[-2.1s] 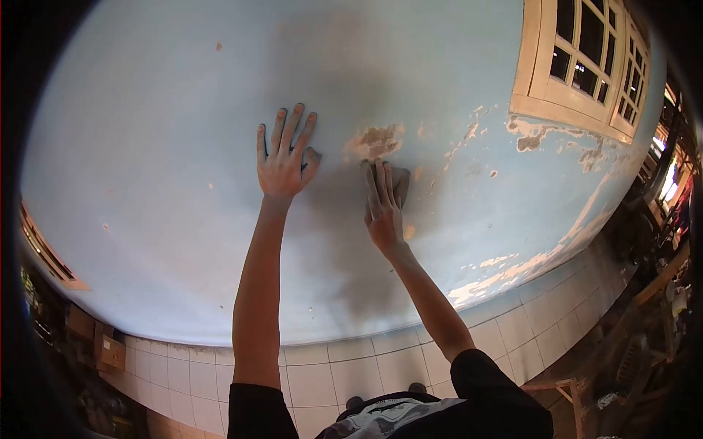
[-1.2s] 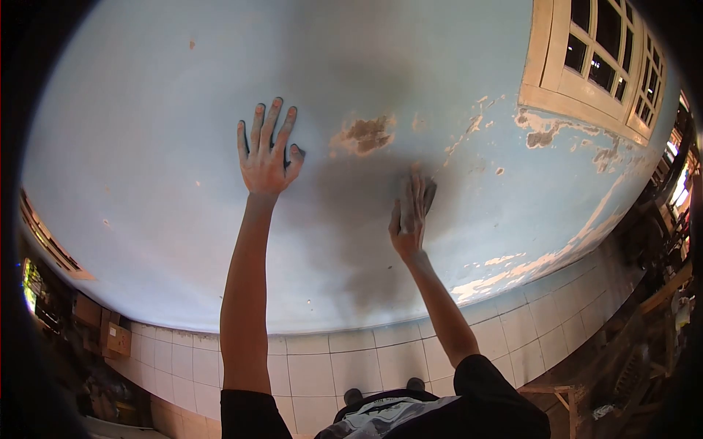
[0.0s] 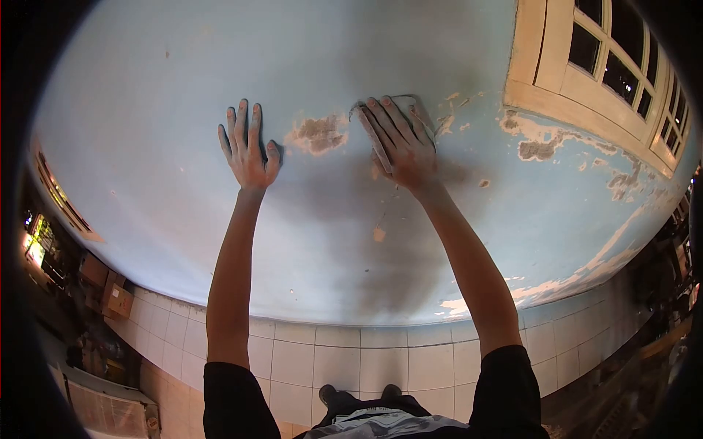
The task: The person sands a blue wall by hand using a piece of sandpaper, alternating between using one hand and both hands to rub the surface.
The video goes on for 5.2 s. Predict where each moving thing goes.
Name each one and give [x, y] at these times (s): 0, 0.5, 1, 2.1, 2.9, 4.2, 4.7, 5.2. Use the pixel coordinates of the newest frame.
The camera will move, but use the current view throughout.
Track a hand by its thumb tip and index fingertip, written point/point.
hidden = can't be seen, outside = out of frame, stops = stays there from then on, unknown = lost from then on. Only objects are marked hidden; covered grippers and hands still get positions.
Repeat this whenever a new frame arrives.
folded grey sandpaper sheet: [395, 123] [396, 124] [391, 123] [330, 118] [326, 140] [346, 157] [341, 149] [338, 183]
right hand: [373, 151]/[361, 110] [366, 151]/[361, 111] [365, 141]/[361, 109] [323, 144]/[307, 128] [335, 155]/[310, 142] [353, 175]/[334, 159] [328, 166]/[308, 139] [328, 192]/[311, 160]

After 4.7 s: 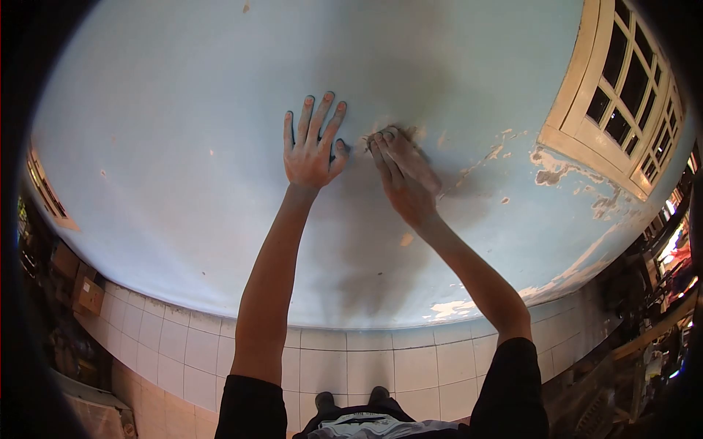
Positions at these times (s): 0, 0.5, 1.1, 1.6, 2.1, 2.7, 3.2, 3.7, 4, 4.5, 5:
folded grey sandpaper sheet: [406, 158] [395, 189] [394, 182] [378, 171] [378, 172] [373, 176] [371, 182] [368, 174] [367, 175] [345, 152] [361, 166]
left hand: [334, 140]/[342, 104] [334, 143]/[343, 107] [332, 142]/[345, 110] [330, 142]/[343, 112] [331, 144]/[344, 113] [350, 182]/[348, 166] [356, 172]/[366, 156] [379, 193]/[371, 159] [387, 210]/[385, 169] [348, 183]/[360, 137] [369, 187]/[385, 157]
right hand: [388, 172]/[376, 143] [380, 196]/[371, 163] [390, 197]/[393, 160] [361, 185]/[366, 164] [365, 185]/[361, 165] [390, 179]/[381, 164] [398, 173]/[398, 168] [386, 172]/[386, 173] [389, 174]/[387, 173] [423, 171]/[416, 147] [432, 169]/[425, 144]

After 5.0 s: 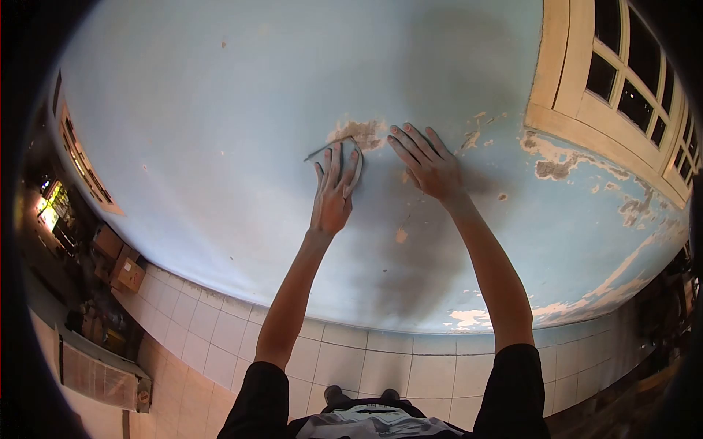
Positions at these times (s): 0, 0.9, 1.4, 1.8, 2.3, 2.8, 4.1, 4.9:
folded grey sandpaper sheet: [336, 161] [322, 151] [333, 154] [341, 171] [311, 127] [314, 146] [299, 139] [315, 151]
left hand: [347, 181]/[357, 152] [331, 172]/[336, 137] [338, 178]/[351, 141] [344, 200]/[343, 158] [323, 160]/[314, 115] [342, 158]/[322, 131] [330, 141]/[305, 120] [347, 158]/[331, 132]

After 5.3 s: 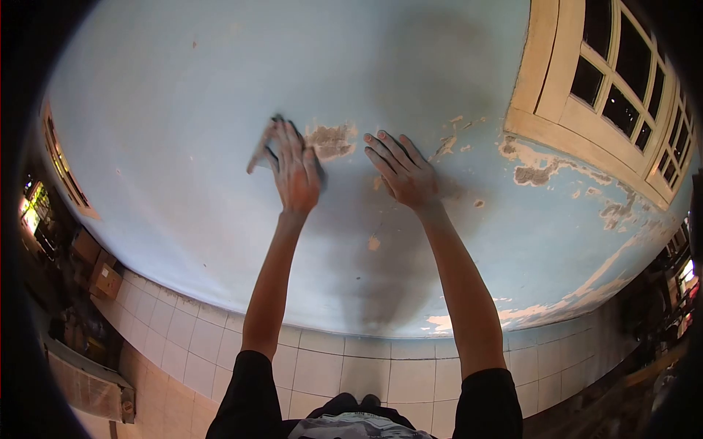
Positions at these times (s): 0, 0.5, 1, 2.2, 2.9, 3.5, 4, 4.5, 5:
folded grey sandpaper sheet: [274, 146] [267, 134] [271, 141] [297, 134] [318, 136] [283, 112] [321, 138] [332, 148] [297, 145]
left hand: [310, 149]/[291, 121] [307, 139]/[286, 112] [310, 142]/[292, 117] [334, 145]/[320, 114] [357, 154]/[351, 121] [339, 112]/[317, 82] [369, 146]/[347, 116] [372, 160]/[350, 130] [323, 151]/[298, 121]
right hand: [383, 167]/[369, 149] [384, 169]/[369, 150] [383, 167]/[370, 149] [420, 141]/[401, 119] stops

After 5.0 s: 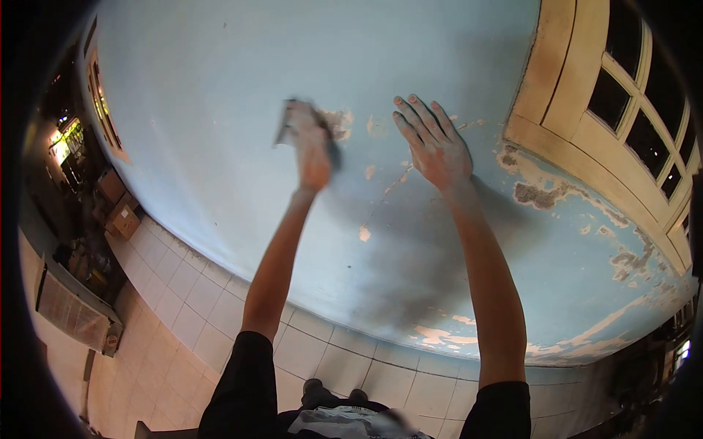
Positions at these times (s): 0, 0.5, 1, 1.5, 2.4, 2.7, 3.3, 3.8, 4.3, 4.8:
folded grey sandpaper sheet: [298, 124] [285, 124] [313, 123] [343, 126] [267, 75] [311, 86] [351, 124] [323, 111] [303, 83] [293, 79]
left hand: [319, 132]/[304, 103] [315, 120]/[294, 96] [350, 137]/[338, 106] [365, 151]/[372, 123] [317, 83]/[314, 54] [341, 109]/[350, 81] [363, 152]/[377, 129] [341, 134]/[350, 106] [326, 101]/[337, 75] [319, 100]/[328, 71]
right hand: [412, 138]/[398, 114] [412, 138]/[398, 114] [412, 140]/[400, 117] [414, 138]/[402, 118] [408, 132]/[399, 101] [396, 139]/[398, 101] [398, 142]/[399, 101] [405, 142]/[399, 103] stops

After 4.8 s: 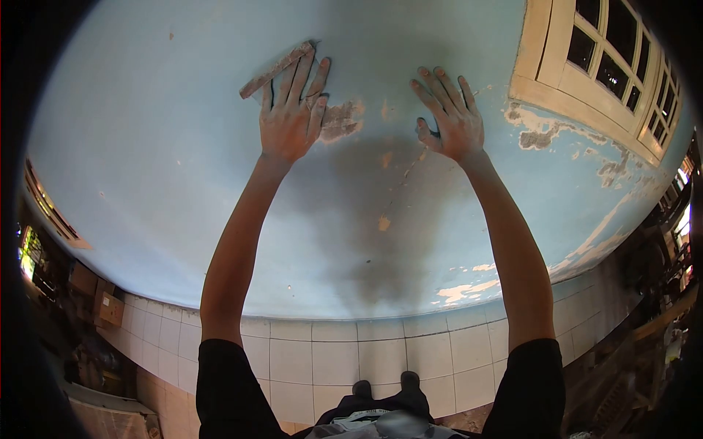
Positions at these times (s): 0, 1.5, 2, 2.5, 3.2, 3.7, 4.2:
folded grey sandpaper sheet: [282, 77] [279, 88] [335, 94] [355, 122] [249, 60] [295, 96] [328, 132]
left hand: [322, 94]/[324, 60] [329, 109]/[325, 77] [361, 121]/[366, 92] [352, 142]/[359, 122] [291, 67]/[284, 33] [327, 115]/[323, 81] [351, 160]/[360, 132]

